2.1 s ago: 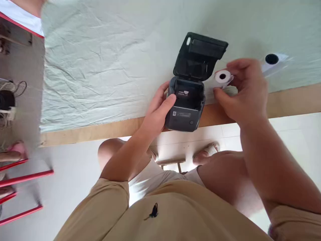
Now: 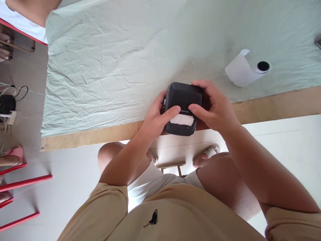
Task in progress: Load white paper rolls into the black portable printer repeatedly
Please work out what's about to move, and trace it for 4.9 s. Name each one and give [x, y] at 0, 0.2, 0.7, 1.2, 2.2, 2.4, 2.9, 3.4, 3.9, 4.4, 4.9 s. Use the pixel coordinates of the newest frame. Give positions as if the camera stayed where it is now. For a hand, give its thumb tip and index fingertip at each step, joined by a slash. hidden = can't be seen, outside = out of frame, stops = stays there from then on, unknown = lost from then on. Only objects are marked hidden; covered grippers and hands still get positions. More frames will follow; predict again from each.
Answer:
black portable printer: [183, 108] [183, 106] [182, 105] [186, 100] [183, 98] [183, 97] [183, 97] [183, 98] [182, 98] [183, 101] [182, 97]
white paper roll with small core: hidden hidden hidden [189, 101] [222, 80] [214, 83] stops
white paper roll with large black core: [251, 72] [251, 72] [251, 72] [251, 72] [251, 72] [251, 72] [253, 71] [247, 77] [249, 78] [196, 93] [181, 101]
left hand: [185, 103]/[178, 91] [172, 92]/[177, 87] [163, 86]/[168, 101] [176, 93]/[181, 102] [173, 91]/[177, 100] [174, 91]/[177, 100] [174, 92]/[176, 100] [175, 93]/[177, 100] [171, 91]/[175, 99] [180, 94]/[179, 97] [185, 105]/[175, 85]
right hand: [187, 106]/[187, 87] [188, 105]/[187, 85] [185, 117]/[188, 85] [199, 92]/[203, 94] [202, 89]/[210, 81] [202, 95]/[211, 75] [235, 87]/[258, 57] [237, 88]/[243, 62] [232, 88]/[245, 60] [192, 99]/[189, 93] [183, 111]/[184, 115]

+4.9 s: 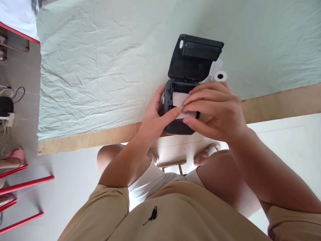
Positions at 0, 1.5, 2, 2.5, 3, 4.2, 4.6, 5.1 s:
black portable printer: [183, 97] [180, 104] [183, 99] [185, 96] [185, 100] stops
white paper roll with small core: [218, 76] [218, 76] [218, 76] [218, 76] [218, 76] [216, 82] [213, 84] [192, 92]
white paper roll with large black core: [183, 103] hidden [183, 104] [188, 107] hidden [254, 70] stops
left hand: [186, 106]/[175, 84] [158, 87]/[171, 97] [173, 92]/[178, 99] [180, 95]/[179, 102] [173, 92]/[180, 96] [173, 91]/[179, 96] [173, 92]/[179, 98] [177, 94]/[177, 96]
right hand: [184, 112]/[185, 117] [185, 114]/[202, 104] [213, 84]/[220, 93] [196, 106]/[188, 92] unknown

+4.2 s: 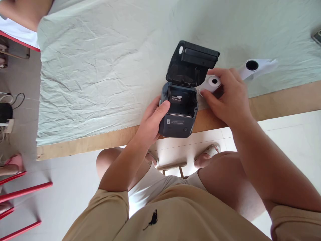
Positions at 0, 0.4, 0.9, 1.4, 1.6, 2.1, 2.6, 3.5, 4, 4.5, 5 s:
black portable printer: [181, 102] [181, 103] [180, 103] [180, 101] [179, 102] [179, 110] [180, 107] [180, 102] [181, 104] [178, 111] [182, 111]
white paper roll with small core: [211, 84] [208, 86] [187, 95] [180, 110] [180, 111] hidden hidden hidden hidden hidden hidden
left hand: [169, 94]/[176, 99] [169, 95]/[176, 101] [173, 97]/[174, 98] [180, 113]/[171, 94] [182, 116]/[171, 94] [177, 106]/[174, 96] [174, 100]/[174, 98] [172, 95]/[177, 98] [166, 94]/[177, 95] [157, 92]/[170, 103] [157, 89]/[175, 100]
right hand: [202, 95]/[202, 76] [201, 96]/[200, 76] [191, 98]/[187, 96] [196, 104]/[193, 107] [214, 92]/[222, 58] [181, 112]/[180, 87] [181, 108]/[180, 85] [181, 97]/[181, 80] [181, 103]/[182, 85] [183, 118]/[182, 87] [184, 111]/[184, 87]

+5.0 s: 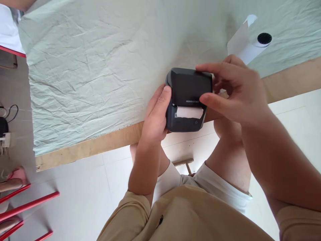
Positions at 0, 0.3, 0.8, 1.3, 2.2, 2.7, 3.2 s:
black portable printer: [189, 100] [188, 100] [187, 93] stops
white paper roll with small core: hidden hidden [187, 97] [247, 68] [213, 67] stops
white paper roll with large black core: [252, 47] [252, 47] [252, 47] [252, 47] [244, 65] [245, 71] [263, 66]
left hand: [160, 75]/[180, 89] [165, 78]/[180, 92] [172, 83]/[180, 94] [170, 82]/[180, 91] [171, 83]/[181, 89] [166, 84]/[179, 88] [170, 84]/[179, 91]
right hand: [191, 99]/[189, 73] [195, 104]/[193, 78] [190, 90]/[189, 92] [228, 73]/[223, 70] [231, 79]/[233, 60] [231, 83]/[243, 50] [250, 80]/[277, 31]

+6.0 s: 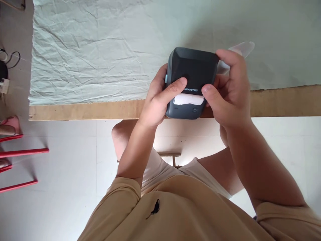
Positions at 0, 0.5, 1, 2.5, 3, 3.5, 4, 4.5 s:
black portable printer: [191, 83] [193, 83] [193, 85] [190, 84] [193, 75] [191, 75] stops
white paper roll with small core: [232, 60] [232, 60] [232, 60] [232, 60] [232, 60] [232, 60] [232, 60] [230, 67]
white paper roll with large black core: hidden hidden hidden hidden [184, 72] [299, 45] [275, 58] [280, 48]
right hand: [202, 95]/[210, 56] [205, 95]/[212, 56] [195, 99]/[218, 60] [192, 102]/[214, 58] [203, 76]/[197, 72] outside/[268, 48] [252, 73]/[288, 42] [217, 79]/[226, 56]

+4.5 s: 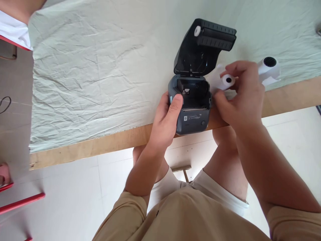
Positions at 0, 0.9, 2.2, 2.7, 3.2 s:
black portable printer: [192, 96] [192, 95] [196, 104] stops
left hand: [178, 90]/[183, 93] [178, 91]/[185, 93] [201, 114]/[187, 93] [192, 96]/[186, 92] [166, 88]/[179, 102]
right hand: [213, 91]/[216, 73] [210, 96]/[215, 70] [232, 101]/[236, 60] [197, 107]/[201, 77] unknown

